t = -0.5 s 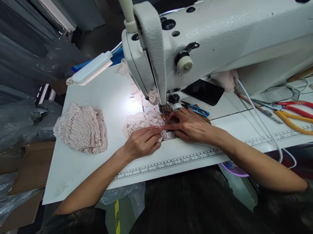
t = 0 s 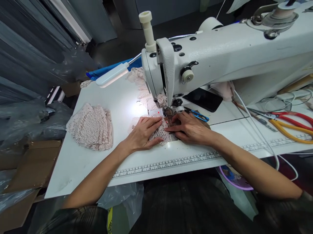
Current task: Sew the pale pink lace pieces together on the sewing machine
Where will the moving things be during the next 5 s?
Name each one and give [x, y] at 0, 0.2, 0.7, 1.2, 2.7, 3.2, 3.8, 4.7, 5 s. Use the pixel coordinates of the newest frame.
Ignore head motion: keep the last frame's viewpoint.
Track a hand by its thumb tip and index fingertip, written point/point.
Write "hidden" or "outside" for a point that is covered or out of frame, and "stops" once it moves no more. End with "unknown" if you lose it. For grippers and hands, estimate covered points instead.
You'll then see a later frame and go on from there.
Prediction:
pale pink lace piece: [151, 129] [150, 128] [149, 128] [150, 128] [150, 124] stops
left hand: [163, 141]/[164, 124] [164, 141]/[164, 125] [165, 141]/[164, 124] [164, 140]/[163, 124] [162, 131]/[164, 120] stops

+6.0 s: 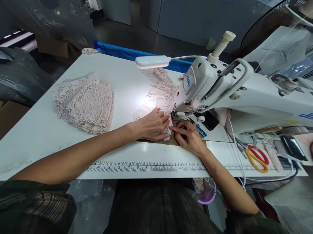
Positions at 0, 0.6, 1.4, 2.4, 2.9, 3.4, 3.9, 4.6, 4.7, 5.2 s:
pale pink lace piece: [153, 120] [153, 121] [155, 121] [153, 119] [157, 117] stops
left hand: [169, 136]/[169, 124] [169, 137]/[169, 125] [170, 135]/[169, 124] [173, 128]/[170, 118] [171, 135]/[172, 132] [169, 119]/[169, 120] [169, 128]/[170, 128] [170, 131]/[172, 130] stops
right hand: [177, 134]/[169, 130] [177, 134]/[169, 129] [176, 134]/[170, 127] [176, 129]/[171, 123] [188, 120]/[186, 120] [179, 132]/[170, 125] [180, 135]/[171, 131] [180, 129]/[172, 122] [180, 129]/[171, 122] [181, 129]/[171, 124]

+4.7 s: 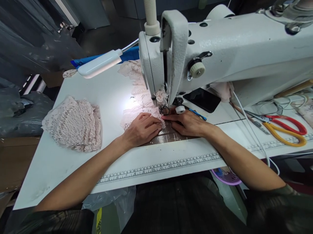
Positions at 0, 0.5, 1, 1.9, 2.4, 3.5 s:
left hand: [159, 129]/[161, 129] [159, 129]/[161, 130] [161, 136]/[162, 131] [161, 134]/[162, 123] [160, 133]/[161, 120] [160, 133]/[160, 115]
right hand: [172, 123]/[161, 118] [173, 123]/[161, 121] [172, 126]/[161, 123] [170, 125]/[161, 119] [169, 125]/[161, 119] [170, 114]/[170, 114]

